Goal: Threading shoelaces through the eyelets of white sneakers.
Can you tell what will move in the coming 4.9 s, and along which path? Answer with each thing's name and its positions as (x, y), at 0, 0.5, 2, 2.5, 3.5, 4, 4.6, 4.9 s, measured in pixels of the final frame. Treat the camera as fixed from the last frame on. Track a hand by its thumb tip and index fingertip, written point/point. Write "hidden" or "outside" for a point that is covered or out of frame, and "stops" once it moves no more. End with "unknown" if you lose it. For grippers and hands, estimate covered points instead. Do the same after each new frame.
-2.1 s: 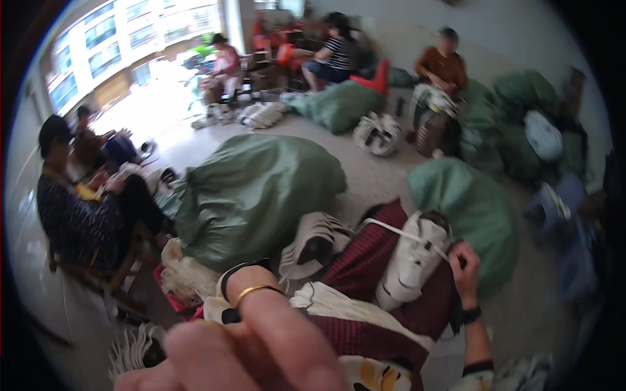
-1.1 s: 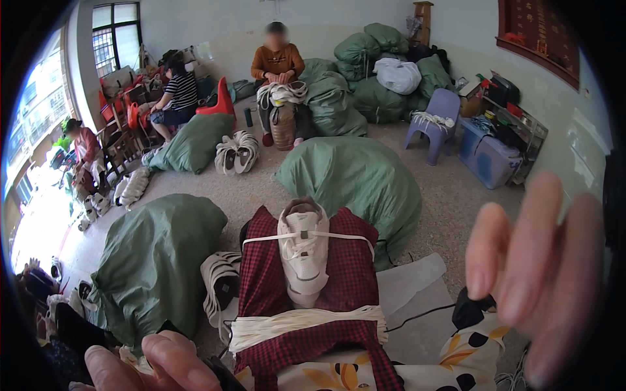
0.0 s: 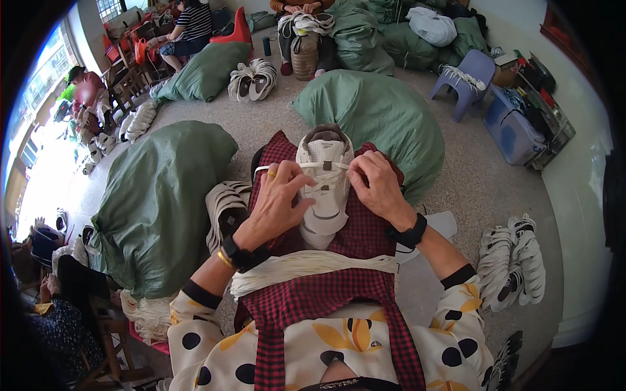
left hand: (308, 199)/(309, 186) (302, 184)/(306, 176) (306, 156)/(297, 149) (292, 165)/(293, 156) (131, 153)/(133, 143) (169, 160)/(171, 148) (291, 150)/(294, 147) (291, 154)/(295, 149)
right hand: (351, 173)/(357, 172) (351, 170)/(358, 164) (354, 150)/(360, 157) (352, 168)/(352, 162) (503, 141)/(500, 134) (456, 158)/(455, 150) (350, 168)/(354, 168) (347, 166)/(354, 165)

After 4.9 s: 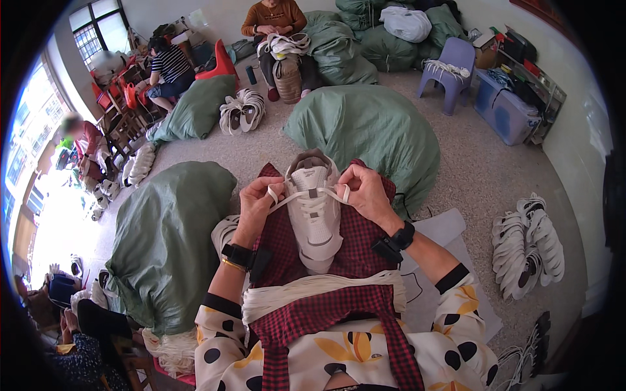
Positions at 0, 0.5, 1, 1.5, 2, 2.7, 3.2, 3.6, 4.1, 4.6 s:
left hand: (279, 185)/(283, 180) (287, 195)/(289, 191) (292, 196)/(294, 191) (276, 184)/(280, 181) (273, 195)/(276, 187) (319, 182)/(321, 177) (255, 147)/(256, 148) (204, 186)/(204, 186) (287, 189)/(285, 181) (273, 187)/(272, 180)
right hand: (335, 188)/(342, 186) (342, 184)/(337, 180) (307, 181)/(299, 177) (309, 173)/(308, 173) (410, 153)/(414, 150) (337, 194)/(332, 178) (333, 182)/(337, 179) (352, 179)/(340, 170) (331, 171)/(336, 176) (347, 161)/(353, 172)

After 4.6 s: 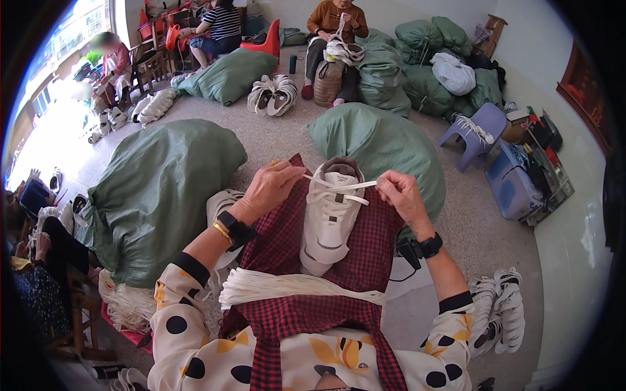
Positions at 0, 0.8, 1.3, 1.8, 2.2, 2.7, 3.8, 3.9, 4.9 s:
left hand: (299, 178)/(302, 171) (298, 175)/(300, 168) (296, 174)/(298, 169) (315, 184)/(326, 178) (331, 194)/(330, 186) (316, 163)/(315, 160) (242, 170)/(241, 164) (240, 171)/(238, 165) (342, 176)/(348, 174)
right hand: (378, 180)/(378, 192) (372, 168)/(371, 171) (367, 170)/(367, 170) (353, 159)/(353, 159) (355, 163)/(356, 162) (380, 185)/(381, 187) (427, 195)/(423, 186) (429, 195)/(426, 187) (366, 187)/(368, 188)

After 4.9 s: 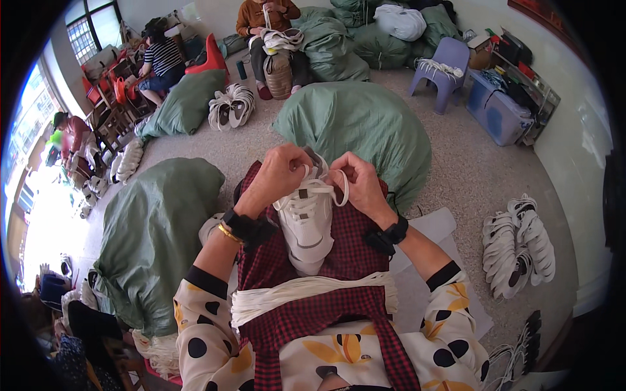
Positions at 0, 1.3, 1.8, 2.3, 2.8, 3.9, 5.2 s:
white sneaker upper: (306, 213) (305, 210) (306, 210) (306, 210) (304, 214) (304, 214) (352, 159)
white shoelace: (311, 190) (297, 183) (298, 193) (297, 195) (293, 198) (294, 201) (372, 138)
left hand: (302, 169)/(308, 164) (253, 149)/(257, 146) (247, 196)/(252, 194) (272, 185)/(272, 180) (275, 183)/(273, 179) (276, 182)/(275, 183) (268, 189)/(271, 180)
right hand: (330, 171)/(333, 171) (324, 174)/(325, 173) (334, 178)/(336, 174) (333, 151)/(327, 140) (294, 183)/(290, 173) (293, 177)/(290, 173) (364, 126)/(347, 129)

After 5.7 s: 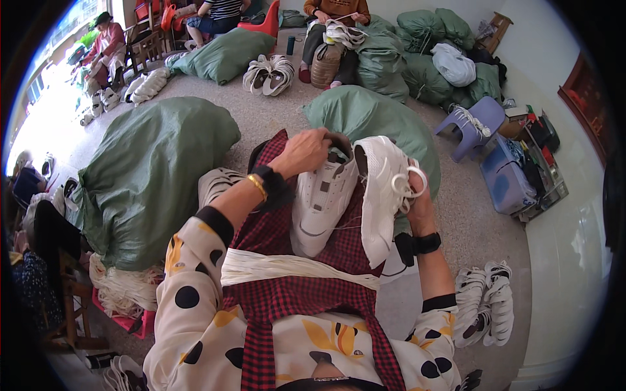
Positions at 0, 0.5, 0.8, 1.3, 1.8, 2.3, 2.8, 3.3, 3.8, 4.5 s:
white sneaker upper: (384, 195) (362, 168) (335, 209) hidden hidden hidden hidden hidden hidden hidden
white shoelace: (407, 184) (379, 163) hidden hidden hidden hidden hidden hidden hidden hidden
white sneaker upper: (322, 195) (210, 129) (296, 180) (330, 190) stops
white shoelace: hidden hidden hidden hidden hidden (302, 258) (332, 197) (324, 184) (345, 256) (342, 200)
left hand: (333, 145)/(328, 142) (191, 106)/(209, 103) (269, 127)/(276, 127) (324, 141)/(315, 139) (323, 156)/(318, 131) (274, 266)/(274, 258) (237, 177)/(245, 198) (201, 120)/(206, 161) (343, 250)/(335, 242) (321, 203)/(330, 194)
right hand: (408, 167)/(399, 158) (398, 151)/(394, 152) (318, 170)/(318, 155) (336, 182)/(346, 157) (347, 183)/(349, 164) (333, 257)/(334, 261) (426, 207)/(427, 215) (433, 237)/(436, 239) (349, 224)/(329, 227) (343, 198)/(346, 199)

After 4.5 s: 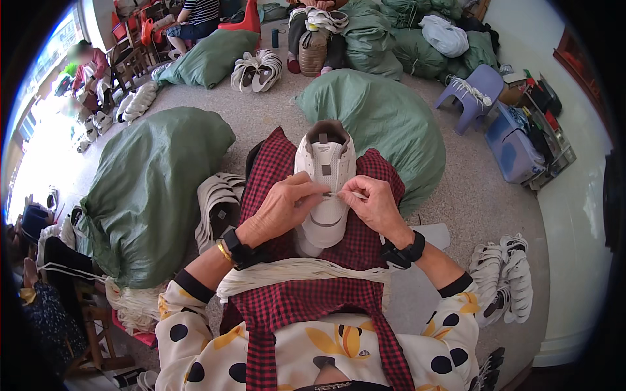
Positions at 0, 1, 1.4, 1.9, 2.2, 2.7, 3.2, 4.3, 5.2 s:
white shoelace: (340, 194) (340, 193) (338, 190) (307, 191) (266, 197) (326, 195) stops
left hand: (318, 200)/(326, 189) (315, 202)/(323, 192) (317, 201)/(317, 192) (235, 186)/(236, 183) (71, 191)/(75, 182) (298, 207)/(304, 194) (122, 224)/(128, 211) (271, 159)/(273, 156) (307, 194)/(303, 192)
right hand: (340, 192)/(345, 192) (330, 196)/(335, 191) (327, 196)/(336, 188) (335, 204)/(339, 190) (339, 202)/(345, 188) (349, 198)/(348, 188) (458, 214)/(456, 210) (383, 174)/(381, 171) (344, 192)/(346, 189)

